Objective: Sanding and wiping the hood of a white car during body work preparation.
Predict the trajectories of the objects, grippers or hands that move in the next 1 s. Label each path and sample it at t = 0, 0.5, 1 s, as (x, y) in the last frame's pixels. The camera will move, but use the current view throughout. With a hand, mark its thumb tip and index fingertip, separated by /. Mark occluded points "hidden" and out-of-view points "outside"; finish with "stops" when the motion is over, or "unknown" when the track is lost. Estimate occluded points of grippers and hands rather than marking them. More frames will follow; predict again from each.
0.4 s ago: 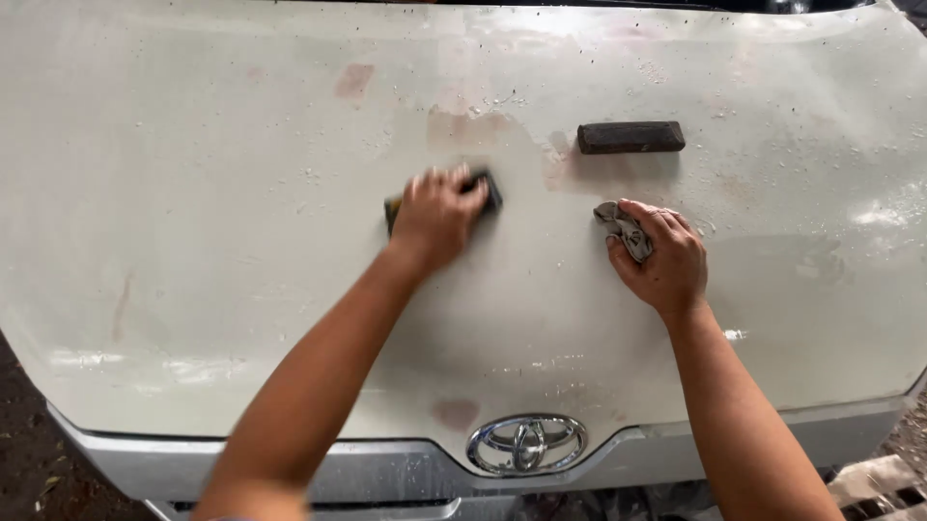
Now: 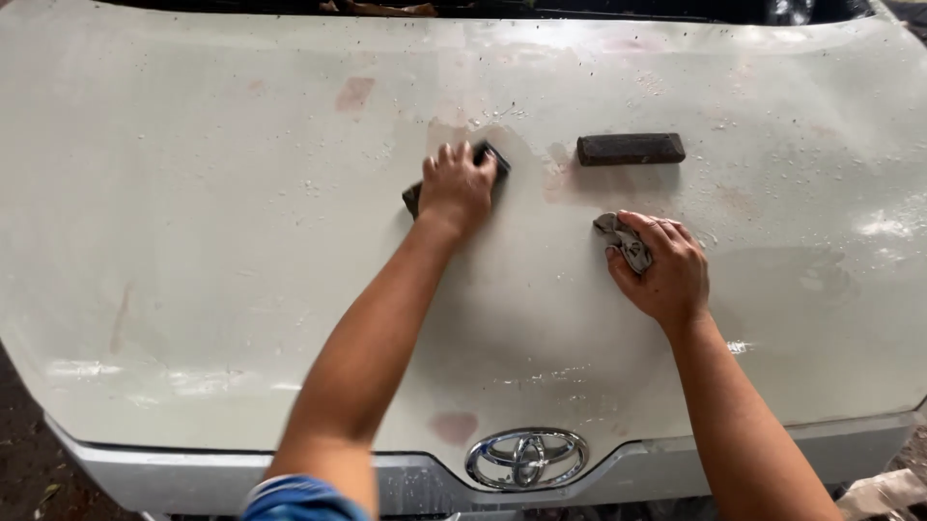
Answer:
black and yellow sanding block: (456, 181) (456, 214) (451, 220)
left hand: (473, 191)/(488, 168) (470, 209)/(484, 181) (469, 215)/(488, 187)

